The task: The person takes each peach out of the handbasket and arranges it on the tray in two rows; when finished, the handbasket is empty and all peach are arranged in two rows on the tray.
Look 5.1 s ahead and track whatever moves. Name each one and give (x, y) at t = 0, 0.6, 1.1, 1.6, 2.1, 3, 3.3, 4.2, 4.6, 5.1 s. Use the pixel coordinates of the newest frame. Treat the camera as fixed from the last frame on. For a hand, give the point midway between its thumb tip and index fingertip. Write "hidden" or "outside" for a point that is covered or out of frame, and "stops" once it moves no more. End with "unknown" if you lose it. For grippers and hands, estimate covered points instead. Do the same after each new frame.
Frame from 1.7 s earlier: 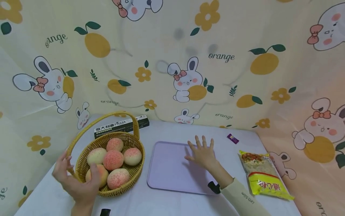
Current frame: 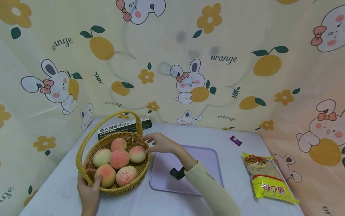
pale peach with pink top: (137, 154) (137, 155) (136, 155) (136, 155) (136, 154) (156, 145) (164, 147) stops
right hand: (146, 146) (137, 149) (139, 154) (141, 155) (139, 155) (158, 143) (167, 144) stops

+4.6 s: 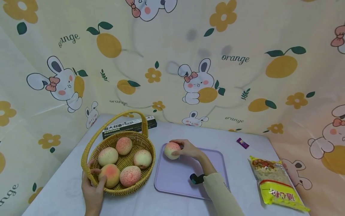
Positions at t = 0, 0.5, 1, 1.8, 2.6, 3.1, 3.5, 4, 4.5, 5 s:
right hand: (174, 147) (173, 147) (172, 147) (169, 139) (144, 148) (142, 152) (140, 152) (140, 156) (141, 159) (141, 160)

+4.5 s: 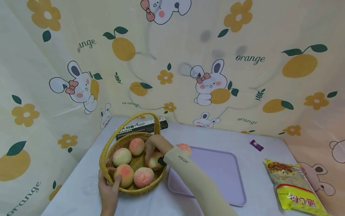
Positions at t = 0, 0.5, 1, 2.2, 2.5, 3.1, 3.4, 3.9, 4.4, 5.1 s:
reddish pink peach: (155, 160) (156, 162) (156, 162) (167, 149) (180, 148) (199, 148) (204, 150) (202, 154) stops
right hand: (153, 160) (153, 161) (153, 162) (167, 148) (179, 148) (199, 147) (203, 149) (203, 153) stops

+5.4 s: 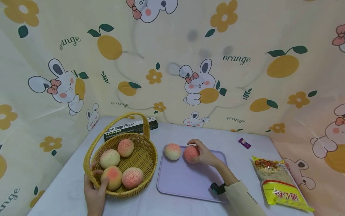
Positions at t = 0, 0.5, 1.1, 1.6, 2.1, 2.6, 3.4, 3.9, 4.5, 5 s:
right hand: (192, 152) (190, 146) (175, 140) (154, 140) (133, 142) (130, 140) (125, 145) (124, 150) stops

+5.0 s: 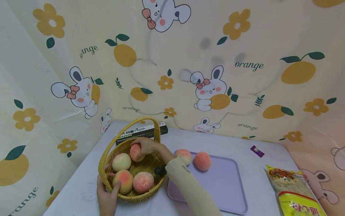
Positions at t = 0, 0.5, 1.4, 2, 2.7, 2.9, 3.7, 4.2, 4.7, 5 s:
speckled pink and yellow peach: (137, 152) (140, 152) (195, 159) (225, 164) (233, 166) (232, 165) (227, 164) stops
right hand: (136, 152) (139, 151) (194, 157) (222, 162) (230, 162) (230, 161) (226, 160) stops

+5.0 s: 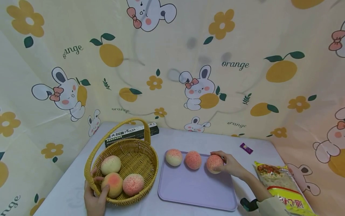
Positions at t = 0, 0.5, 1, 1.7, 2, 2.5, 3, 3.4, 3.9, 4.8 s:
right hand: (215, 160) (214, 161) (214, 161) (212, 162) (212, 162) (212, 156) (189, 150) (163, 157) (138, 175) (133, 184)

